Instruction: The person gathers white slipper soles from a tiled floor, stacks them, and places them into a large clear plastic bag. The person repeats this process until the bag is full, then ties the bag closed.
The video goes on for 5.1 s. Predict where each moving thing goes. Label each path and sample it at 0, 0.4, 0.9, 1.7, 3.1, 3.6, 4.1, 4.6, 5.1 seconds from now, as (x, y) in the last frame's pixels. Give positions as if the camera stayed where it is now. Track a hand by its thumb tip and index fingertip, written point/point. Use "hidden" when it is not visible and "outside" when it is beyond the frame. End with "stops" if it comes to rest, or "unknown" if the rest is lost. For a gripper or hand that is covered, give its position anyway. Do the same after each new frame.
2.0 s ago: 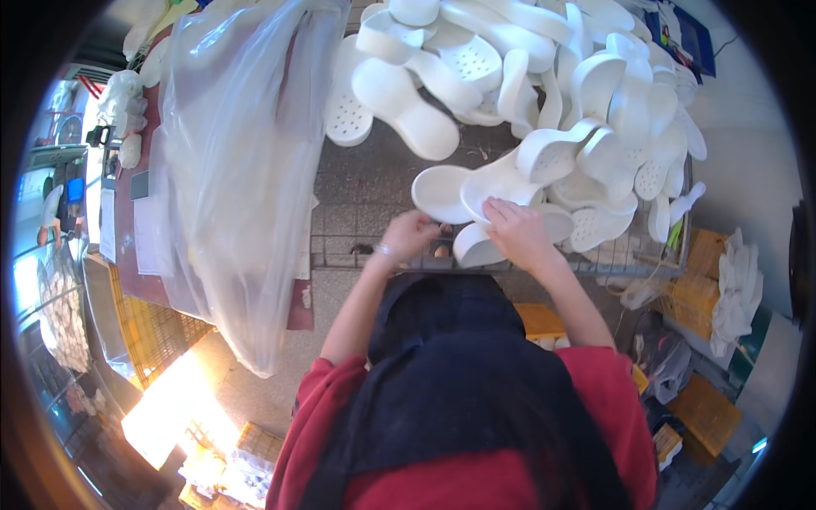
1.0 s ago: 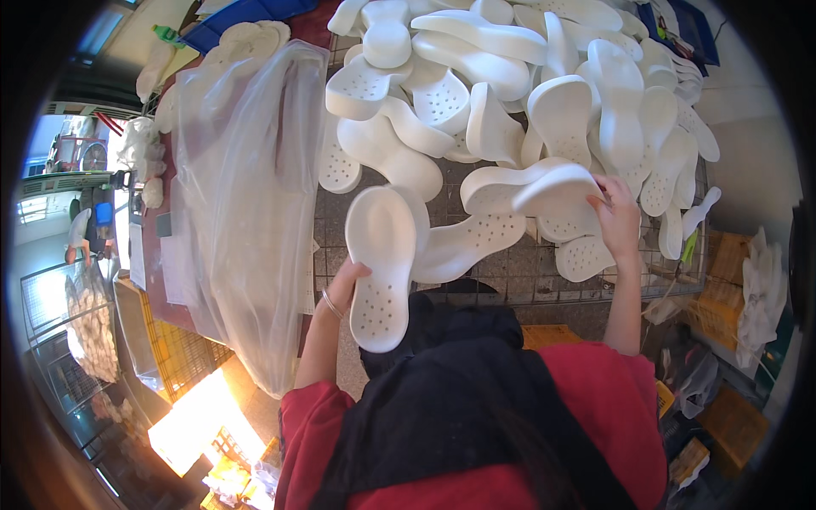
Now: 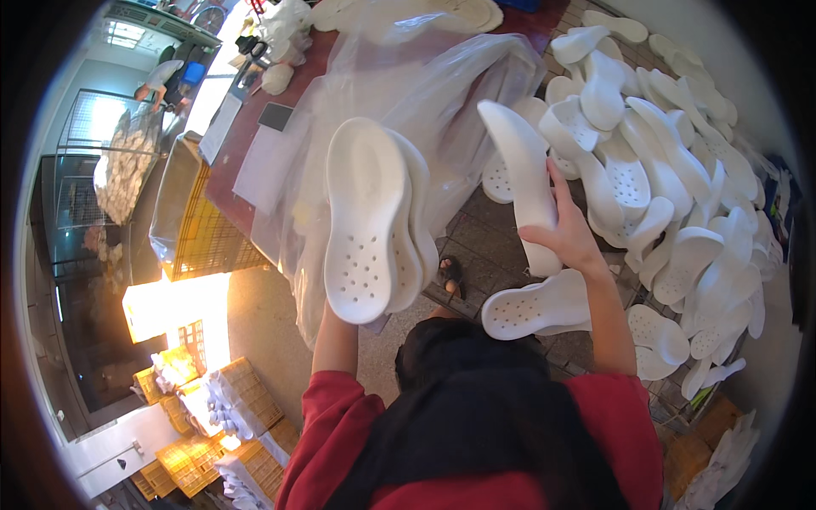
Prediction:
white slipper sole: (420, 217) (313, 201) (394, 205) hidden hidden hidden hidden hidden hidden
white slipper sole: (403, 223) (334, 205) (409, 189) hidden hidden hidden hidden hidden hidden
white slipper sole: (363, 219) (354, 205) (412, 160) hidden hidden hidden hidden hidden hidden
white slipper sole: (525, 185) (362, 190) (423, 142) hidden hidden hidden hidden hidden hidden
white slipper sole: (535, 309) (535, 309) (535, 309) (535, 309) (535, 309) (564, 318) (474, 259) (407, 219) (424, 172)
white slipper sole: hidden hidden hidden hidden (476, 183) (521, 287) (507, 286) (351, 234) (376, 199)
white slipper sole: hidden hidden hidden hidden (568, 161) (561, 179) stops
left hand: (339, 185)/(387, 184) (319, 213)/(345, 193) (369, 198)/(343, 173) (330, 268)/(340, 253) (477, 197)/(474, 191) (516, 287)/(512, 282) (478, 262)/(481, 244) (367, 229)/(330, 203) (381, 244)/(372, 219)
right hand: (526, 231)/(547, 166) (419, 201)/(394, 153) (437, 247)/(455, 193) (428, 117)/(422, 81) (532, 218)/(562, 194) (565, 330)/(590, 287) (594, 309)/(630, 294) (457, 285)/(446, 251) (382, 225)/(406, 154)

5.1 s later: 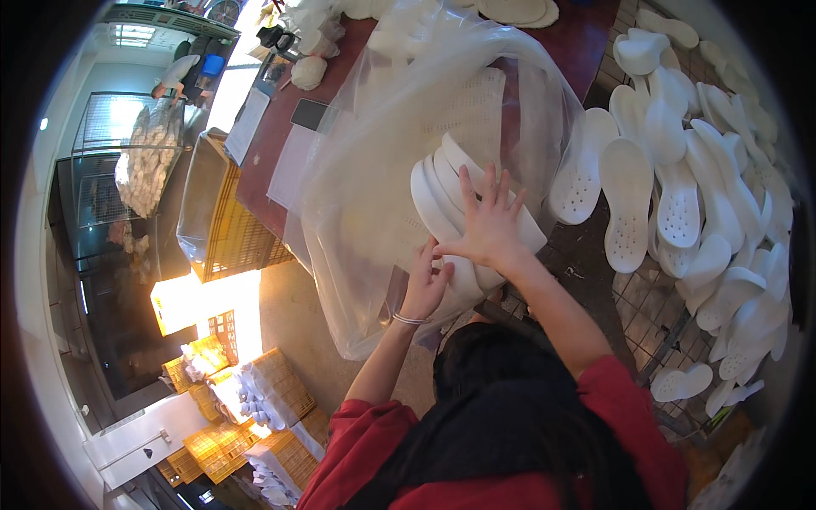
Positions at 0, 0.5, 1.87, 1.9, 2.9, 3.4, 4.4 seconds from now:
large clear plastic bag: (414, 172) (428, 147) (447, 165) stops
white slipper sole: (580, 166) (580, 166) (562, 227) (561, 227) (527, 236) (555, 268) hidden
white slipper sole: (627, 204) (627, 204) (530, 235) (530, 234) (550, 246) (573, 267) hidden
white slipper sole: hidden hidden (632, 133) (631, 134) (571, 255) (595, 265) hidden
white slipper sole: (666, 117) (666, 117) (666, 117) (666, 117) (666, 117) (666, 117) (644, 125)
left hand: (440, 264)/(428, 234) (342, 152)/(326, 121) (517, 206)/(542, 213) (512, 210)/(539, 217) (534, 251)/(534, 240) (535, 307)/(540, 272) (373, 271)/(359, 247)
right hand: (442, 246)/(469, 167) (447, 237)/(462, 160) (614, 197)/(621, 180) (615, 189)/(624, 164) (585, 331)/(589, 300) (566, 340)/(619, 305) (593, 131)/(643, 137)

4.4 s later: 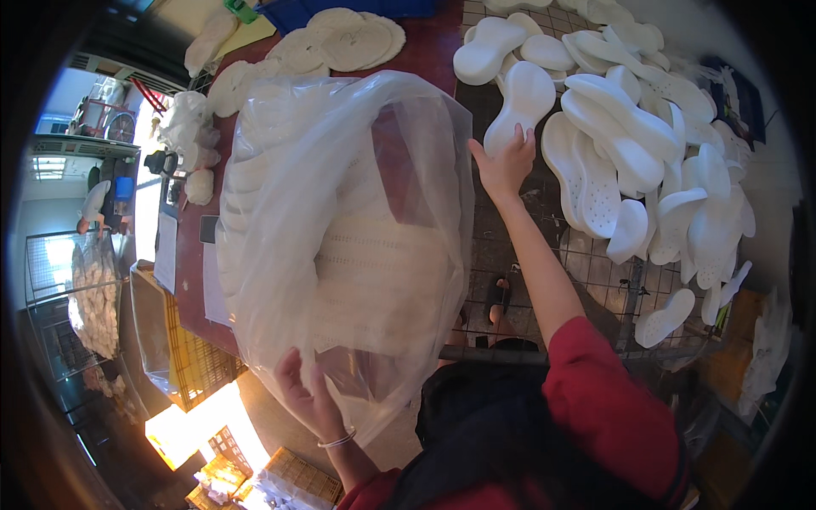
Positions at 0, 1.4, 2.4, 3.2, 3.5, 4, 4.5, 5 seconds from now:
white slipper sole: (520, 108) (540, 307) (535, 287) hidden hidden hidden hidden hidden
white slipper sole: (597, 185) (539, 304) (552, 289) hidden hidden hidden hidden hidden
white slipper sole: (564, 166) (580, 126) (525, 288) hidden hidden hidden hidden hidden
white slipper sole: hidden hidden (554, 158) (554, 158) (536, 171) (508, 192) stops
white slipper sole: hidden hidden (614, 304) (614, 304) (614, 304) (600, 310) (707, 261) (707, 261)
white slipper sole: hidden hidden hidden (653, 221) (653, 221) (653, 217) (549, 273) (574, 265)
white slipper sole: hidden hidden hidden hidden hidden (678, 218) (687, 199) (645, 164)
left hand: (315, 366)/(294, 350) (491, 310)/(504, 302) (424, 335)/(390, 302) (199, 319)/(188, 308) (481, 283)/(478, 262) (542, 285)/(550, 304) (519, 264)/(514, 255) (504, 243)/(487, 228)
right hand: (471, 141)/(522, 122) (576, 153)/(592, 118) (526, 292)/(557, 231) (355, 310)/(336, 298) (526, 227)/(558, 184) (620, 260)/(654, 224) (668, 229)/(685, 219) (650, 216)/(643, 179)

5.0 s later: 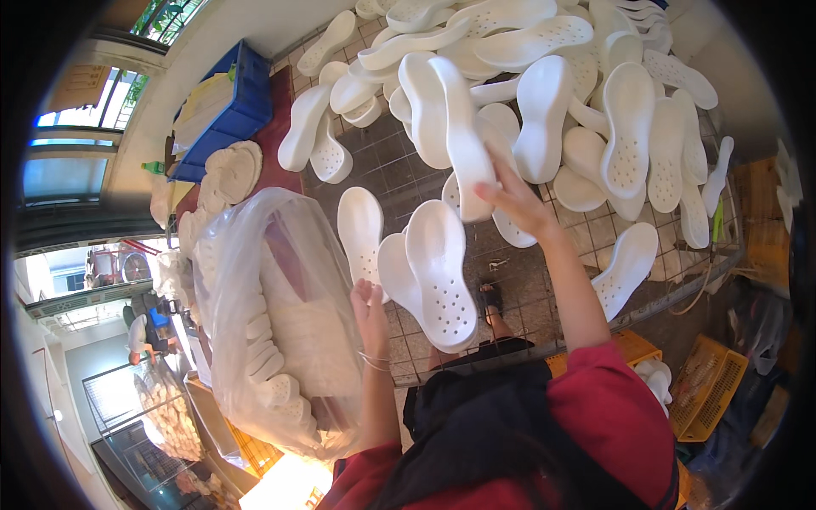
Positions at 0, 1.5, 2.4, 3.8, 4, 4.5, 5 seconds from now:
large clear plastic bag: (278, 321) (278, 321) (278, 321) (316, 352) (332, 349) (298, 331) (298, 331)
white slipper sole: (362, 240) (362, 240) (362, 240) (362, 240) (362, 240) (376, 305) (442, 270)
white slipper sole: (464, 138) (404, 214) (404, 214) (404, 214) (404, 214) (404, 214) (473, 247)
white slipper sole: hidden (347, 304) (321, 383) (334, 426) (353, 421) (334, 413) (334, 413)
white slipper sole: hidden (504, 132) (313, 312) (324, 406) (346, 410) (324, 396) (324, 396)
left hand: (375, 288)/(365, 279) (341, 294)/(360, 283) (305, 396)/(300, 389) (367, 435)/(362, 428) (417, 428)/(414, 421) (361, 308)/(381, 300) (418, 271)/(403, 266)
right hand: (485, 196)/(481, 150) (499, 154)/(510, 139) (244, 282)/(271, 282) (373, 441)/(334, 422) (370, 427)/(336, 411) (407, 343)/(390, 315) (497, 257)/(488, 223)

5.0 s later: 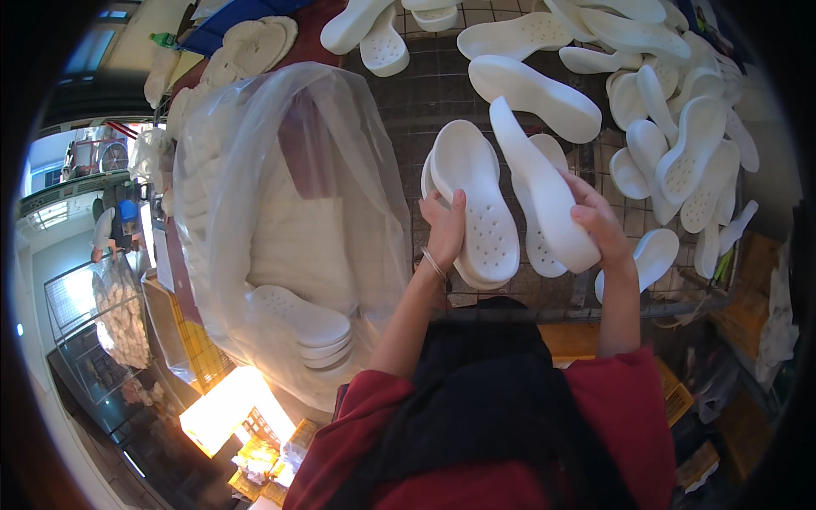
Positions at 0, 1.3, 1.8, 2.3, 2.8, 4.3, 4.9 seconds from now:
large clear plastic bag: (287, 223) (282, 244) (276, 224) (276, 216) stops
white slipper sole: (474, 201) (306, 283) (271, 279) hidden hidden hidden hidden
white slipper sole: (542, 185) (305, 301) (269, 239) hidden hidden hidden hidden
white slipper sole: (542, 223) (542, 223) (542, 189) (524, 213) stops
white slipper sole: (690, 147) (690, 147) (690, 147) (697, 144) (596, 139) (582, 210) (501, 196)
white slipper sole: hidden hidden hidden (641, 156) (643, 159) (619, 179) (619, 179)
white slipper sole: hidden hidden hidden hidden (708, 181) (709, 226) (641, 200)
left hand: (453, 194)/(430, 186) (222, 316)/(194, 300) (184, 306)/(168, 295) (753, 402)/(781, 346) (553, 200)/(550, 194) (556, 210)/(553, 204) (476, 202)/(469, 181)
right hand: (566, 204)/(550, 169) (308, 304)/(267, 246) (524, 193)/(554, 147) (669, 164)/(697, 167) (657, 197)/(668, 170) (699, 235)/(696, 226) (635, 108)/(626, 79)

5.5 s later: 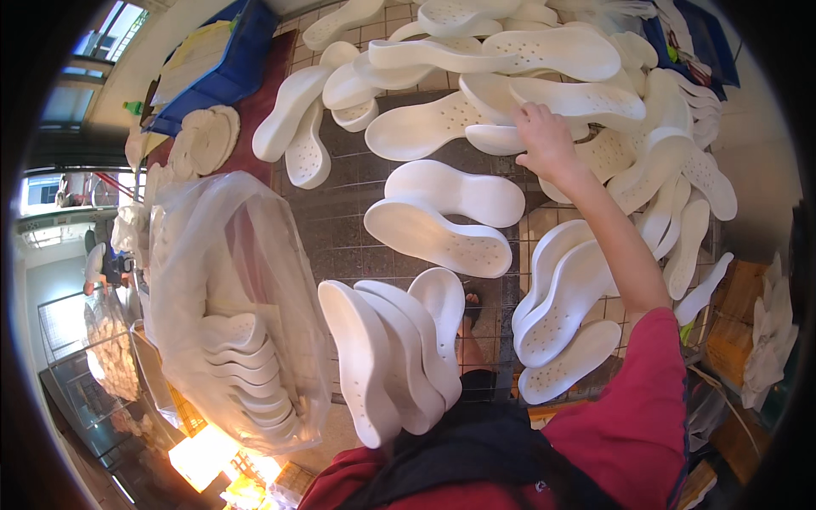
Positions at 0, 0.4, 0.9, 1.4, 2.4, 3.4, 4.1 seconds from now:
white slipper sole: (440, 312) (440, 312) (440, 312) (440, 312) (440, 312) (427, 348) (359, 335)
white slipper sole: (421, 351) (319, 355) (280, 335) (299, 343) (210, 339) hidden hidden
white slipper sole: (565, 303) (565, 303) (565, 303) (565, 303) (565, 303) (572, 295) (426, 313)
white slipper sole: (363, 363) (321, 348) (322, 318) (327, 306) (205, 319) hidden hidden
white slipper sole: (516, 136) (408, 214) (343, 310) (338, 291) (205, 303) hidden hidden
white slipper sole: (307, 149) (307, 149) (307, 149) (307, 149) (307, 149) (431, 327) (396, 303)
left hand: (415, 327)/(428, 314) (318, 351)/(325, 335) (292, 334)/(302, 324) (326, 372)/(312, 340) (194, 378)/(166, 364) (426, 345)/(438, 340) (385, 373)/(383, 347)
right hand: (515, 150)/(519, 114) (396, 204)/(424, 182) (361, 335)/(348, 315) (366, 360)/(368, 314) (275, 218)/(285, 185) (533, 311)/(589, 294) (386, 335)/(403, 289)

